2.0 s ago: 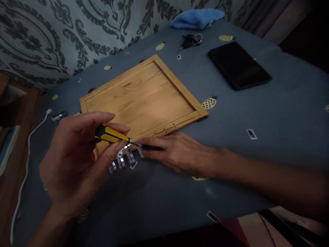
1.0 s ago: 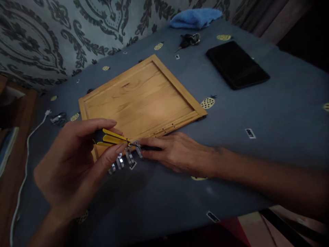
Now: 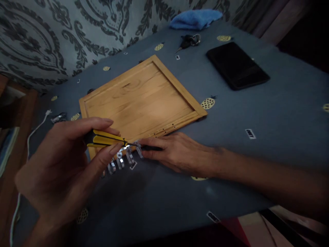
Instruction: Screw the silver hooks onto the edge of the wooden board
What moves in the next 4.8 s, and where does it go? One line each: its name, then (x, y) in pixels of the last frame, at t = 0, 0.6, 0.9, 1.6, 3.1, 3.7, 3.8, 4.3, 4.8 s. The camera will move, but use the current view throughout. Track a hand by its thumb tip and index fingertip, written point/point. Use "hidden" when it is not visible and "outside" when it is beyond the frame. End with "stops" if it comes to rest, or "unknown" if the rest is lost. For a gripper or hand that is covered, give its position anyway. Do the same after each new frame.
yellow and black screwdriver: (112, 139) (112, 136) (101, 139) (105, 136) (101, 138) (66, 126) (62, 126) (53, 141) (80, 135)
left hand: (118, 146)/(103, 119) (124, 141)/(121, 123) (126, 132)/(129, 134) (150, 125)/(125, 150) (133, 117)/(120, 150) (65, 99)/(57, 109) (62, 106)/(52, 105) (49, 121)/(57, 118) (57, 122)/(56, 118)
right hand: (158, 154)/(141, 154) (158, 154)/(140, 154) (156, 155)/(140, 154) (154, 157)/(140, 154) (155, 157)/(140, 155) (158, 153)/(141, 155) (159, 153)/(140, 155) (158, 150)/(140, 156) (160, 148)/(140, 155)

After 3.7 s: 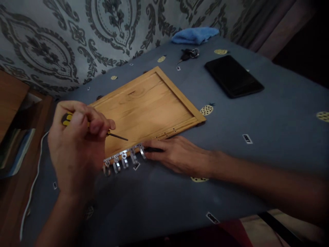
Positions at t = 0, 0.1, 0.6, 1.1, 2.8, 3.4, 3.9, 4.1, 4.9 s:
yellow and black screwdriver: (93, 126) (87, 126) (68, 141) (91, 136) stops
left hand: (90, 106)/(87, 114) (85, 111)/(80, 111) (65, 123)/(71, 121) (70, 124)/(69, 121) (85, 148)/(82, 143) (80, 143)/(77, 147) (113, 139)/(114, 145) (127, 138)/(128, 143) (138, 141)/(136, 147)

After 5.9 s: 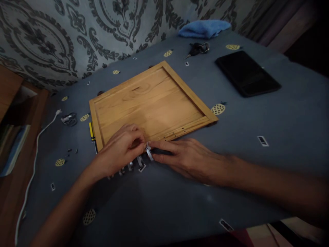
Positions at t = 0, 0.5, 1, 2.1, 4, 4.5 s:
yellow and black screwdriver: (92, 134) (92, 134) (92, 134) (92, 134) (48, 127) (121, 137)
left hand: (147, 143)/(142, 149) (149, 142)/(142, 146) (142, 140)/(142, 143) (146, 144)/(145, 146) (53, 118)/(53, 114) (128, 141)/(128, 136)

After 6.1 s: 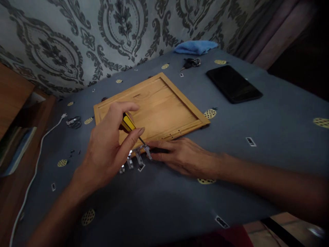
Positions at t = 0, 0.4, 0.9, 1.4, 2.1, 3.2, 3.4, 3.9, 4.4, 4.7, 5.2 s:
left hand: (139, 127)/(139, 109) (140, 130)/(139, 110) (140, 131)/(143, 113) (137, 130)/(139, 108) (141, 130)/(137, 108) (139, 130)/(138, 104) (140, 130)/(138, 105) (137, 128)/(134, 100) (138, 130)/(138, 104) stops

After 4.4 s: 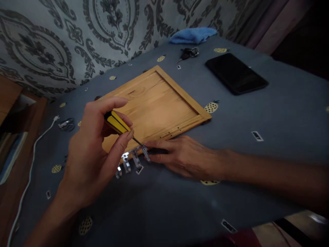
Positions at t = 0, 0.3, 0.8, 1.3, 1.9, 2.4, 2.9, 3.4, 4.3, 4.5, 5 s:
small dark screw: (142, 146) (142, 146) (142, 146) (142, 147) (142, 146) (141, 145) (140, 146) (136, 147) (134, 149) (135, 148) (136, 146)
left hand: (130, 132)/(127, 102) (130, 132)/(128, 102) (130, 133)/(129, 103) (131, 132)/(129, 102) (134, 134)/(131, 106) (134, 133)/(129, 106) (133, 132)/(131, 107) (132, 132)/(129, 108) (125, 134)/(125, 109) (126, 134)/(127, 108) (129, 133)/(132, 106)

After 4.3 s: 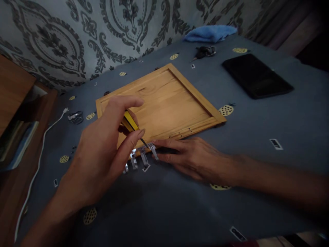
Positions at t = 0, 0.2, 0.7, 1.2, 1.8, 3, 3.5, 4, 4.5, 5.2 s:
yellow and black screwdriver: (134, 126) (136, 125) (137, 125) (138, 124) (133, 123) (141, 127) (137, 125) (142, 126) (141, 126) (137, 126)
small dark screw: (148, 146) (150, 145) (151, 143) (152, 143) stops
left hand: (139, 130)/(143, 104) (141, 130)/(145, 103) (143, 129)/(151, 102) (144, 129)/(149, 104) (138, 129)/(141, 97) (148, 130)/(148, 112) (142, 130)/(145, 106) (147, 131)/(148, 111) (148, 132)/(147, 108) (144, 131)/(145, 105)

